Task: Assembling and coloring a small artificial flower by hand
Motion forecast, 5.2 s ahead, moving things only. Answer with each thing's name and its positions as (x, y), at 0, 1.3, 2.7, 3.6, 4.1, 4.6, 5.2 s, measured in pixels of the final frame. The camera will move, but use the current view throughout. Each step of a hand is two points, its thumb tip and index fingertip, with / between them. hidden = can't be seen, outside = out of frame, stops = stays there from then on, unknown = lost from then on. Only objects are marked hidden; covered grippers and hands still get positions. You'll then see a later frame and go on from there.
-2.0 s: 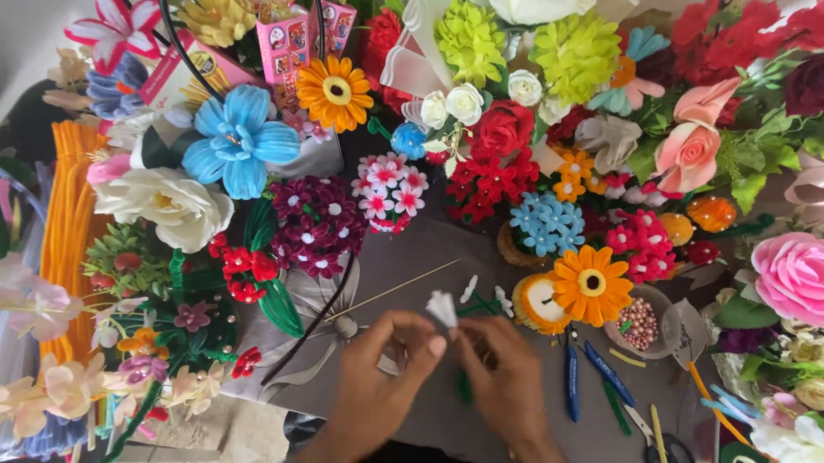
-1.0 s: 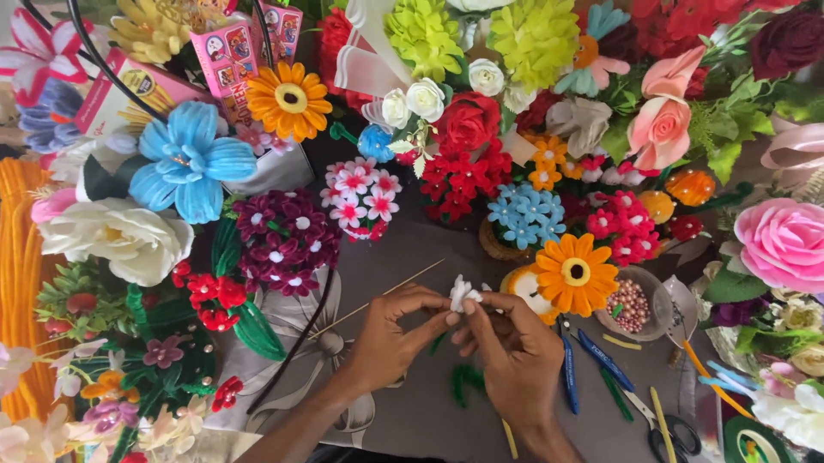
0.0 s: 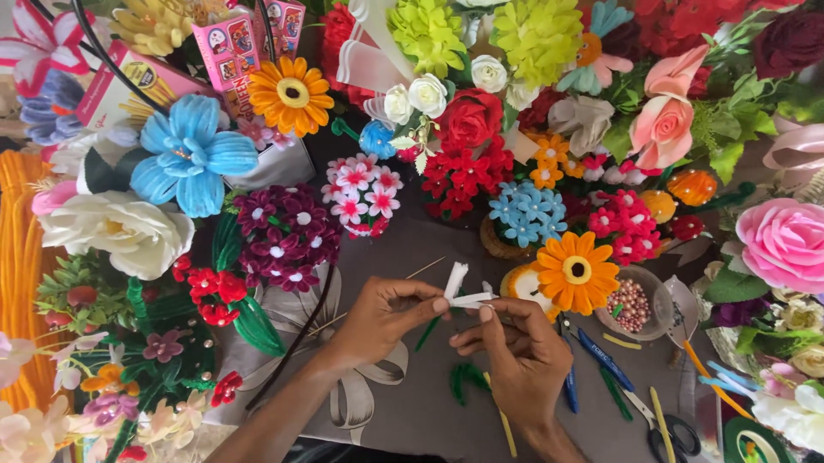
white pipe-cleaner flower bundle: (458, 292) (454, 287) (454, 292) (438, 285) (436, 287) (443, 292) (450, 296)
left hand: (443, 307)/(454, 307) (443, 305)/(448, 292) (438, 297)/(443, 285) (429, 286)/(434, 274) (424, 287)/(429, 273) (437, 297)/(443, 284) (443, 297)/(447, 289)
right hand: (487, 313)/(481, 307) (481, 310)/(472, 302) (462, 291)/(463, 282) (466, 298)/(467, 298) (462, 315)/(462, 312) (458, 301)/(454, 286) (475, 292)/(467, 291)

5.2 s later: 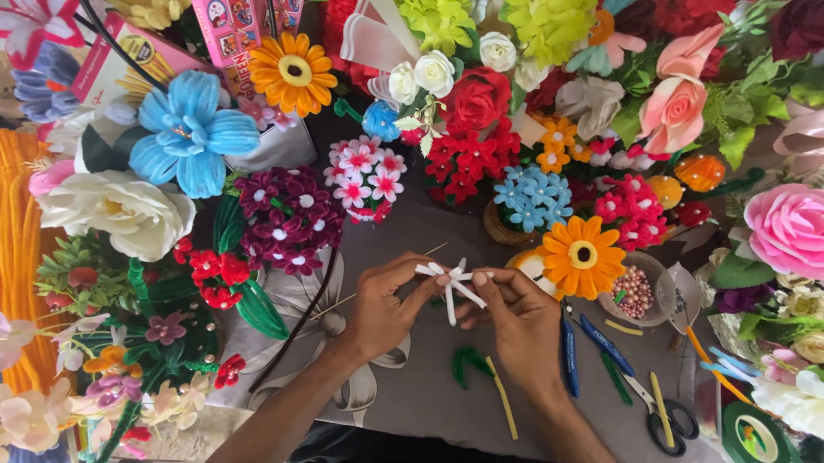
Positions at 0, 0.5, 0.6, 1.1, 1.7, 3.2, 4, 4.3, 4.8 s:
white pipe-cleaner flower bundle: (453, 280) (468, 284) (473, 280) (482, 270) (473, 281) (425, 382) (433, 320) (479, 277) (492, 268)
orange daisy in a small yellow pot: (569, 264) (569, 264) (569, 264) (569, 264) (569, 264) (434, 213) (416, 200) stops
left hand: (446, 281)/(451, 274) (464, 283)/(471, 279) (467, 278)/(471, 279) (472, 276)/(479, 266) (474, 281)/(478, 273) (425, 378)/(437, 370) (434, 319)/(440, 317) (481, 279)/(484, 275) (490, 265)/(492, 264)
right hand: (479, 277)/(470, 276) (473, 296)/(462, 284) (479, 292)/(470, 277) (485, 278)/(477, 275) (481, 297)/(482, 273) (413, 255)/(436, 237) (460, 309)/(455, 280) (479, 324)/(475, 312) (497, 299)/(497, 284)

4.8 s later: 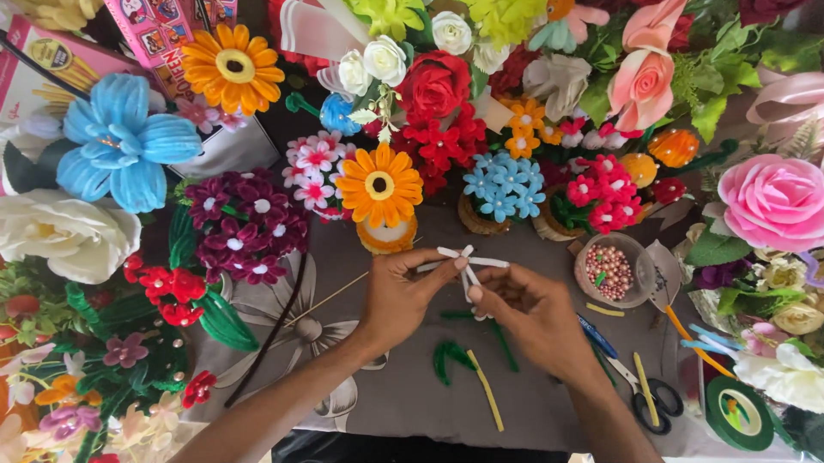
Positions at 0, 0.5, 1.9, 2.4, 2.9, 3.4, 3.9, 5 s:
right hand: (472, 296)/(472, 279) (471, 280)/(467, 285) (491, 267)/(489, 265) (488, 266)/(488, 255) (484, 267)/(493, 262) (484, 268)/(491, 263) (482, 269)/(474, 259) (472, 273)/(471, 265)

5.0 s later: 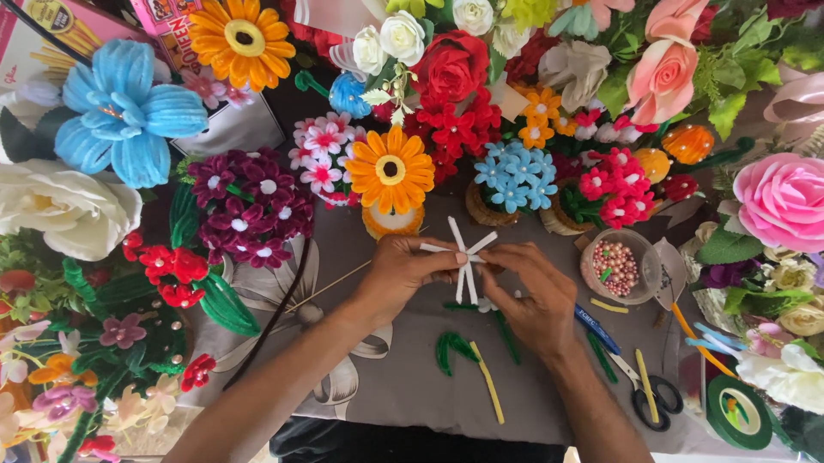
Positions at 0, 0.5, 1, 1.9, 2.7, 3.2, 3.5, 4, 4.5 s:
white pipe-cleaner flower bundle: (466, 257) (470, 268) (468, 274) (468, 272) (472, 276) (475, 285) (473, 280) (478, 267) (477, 265)
left hand: (466, 259)/(465, 248) (463, 268)/(469, 265) (468, 276)/(471, 268) (466, 273)/(468, 264) (473, 280)/(471, 267) (480, 290)/(477, 277) (475, 281)/(477, 271) (479, 269)/(478, 257) (479, 266)/(475, 257)
right hand: (481, 263)/(481, 255) (484, 271)/(479, 269) (474, 276)/(476, 280) (482, 279)/(484, 262) (480, 276)/(481, 281) (490, 295)/(488, 293) (494, 281)/(489, 271) (500, 268)/(499, 261) (492, 268)/(495, 259)

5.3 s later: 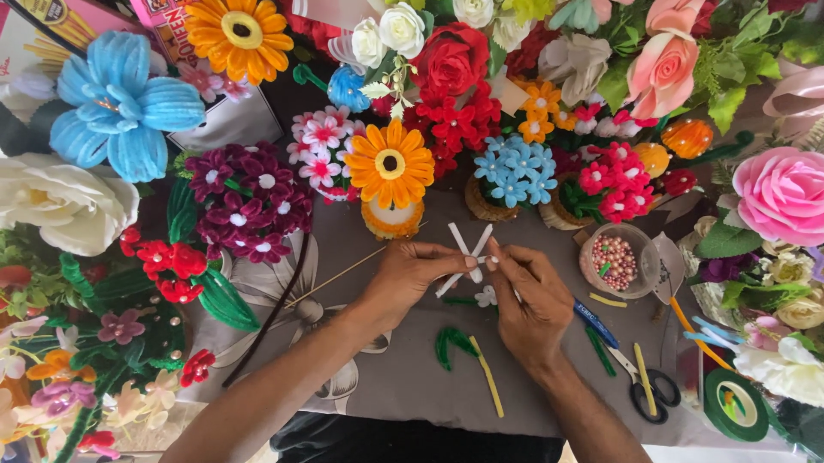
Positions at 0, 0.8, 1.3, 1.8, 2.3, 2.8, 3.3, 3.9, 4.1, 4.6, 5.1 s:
white pipe-cleaner flower bundle: (472, 261) (475, 262) (472, 262) (466, 263) (462, 269) (469, 275) (468, 270) (471, 275) (471, 277) (476, 283) (474, 272)
left hand: (474, 260)/(470, 254) (477, 262)/(476, 255) (479, 263)/(475, 253) (469, 263)/(469, 258) (464, 269)/(468, 266) (469, 276)/(469, 268) (469, 275)/(468, 264) (470, 275)/(472, 271) (472, 279)/(472, 271) (478, 286)/(479, 274) (475, 275)/(473, 262)
right hand: (491, 257)/(491, 245) (494, 262)/(487, 265) (490, 263)/(483, 265) (481, 265)/(479, 265) (482, 284)/(468, 280) (476, 279)/(478, 280) (478, 272)/(484, 282) (483, 288)/(481, 280) (478, 282)/(480, 275) (487, 285)/(484, 291) (489, 277)/(485, 284)

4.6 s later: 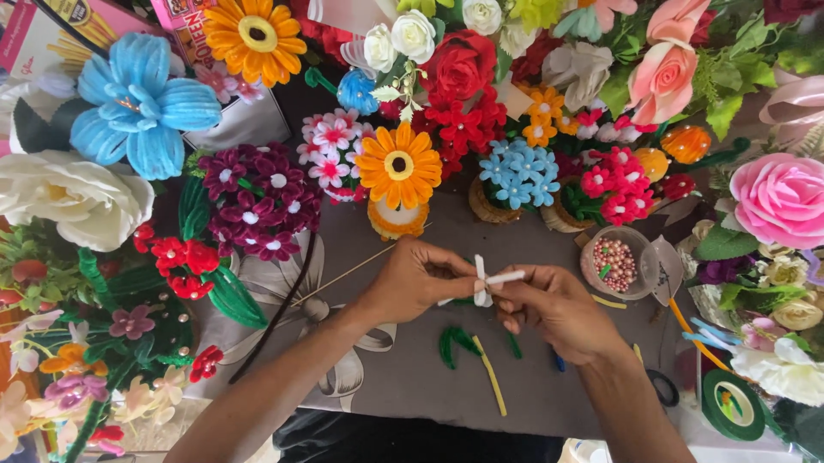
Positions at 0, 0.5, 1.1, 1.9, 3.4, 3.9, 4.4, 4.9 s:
white pipe-cleaner flower bundle: (482, 283) (479, 272) (479, 274) (479, 256) (477, 258) (474, 263) stops
left hand: (484, 286)/(484, 273) (480, 275)/(479, 262) (480, 279)/(476, 268) (481, 256)/(478, 251) (477, 261)/(478, 256) (477, 265)/(475, 259) (476, 268)/(473, 266) (476, 268)/(471, 270)
right hand: (492, 285)/(489, 291) (494, 277)/(490, 284) (492, 270)/(490, 261) (494, 253)/(499, 255) (494, 258)/(493, 250) (491, 264)/(489, 261) (488, 273)/(487, 266) (484, 274)/(484, 267)

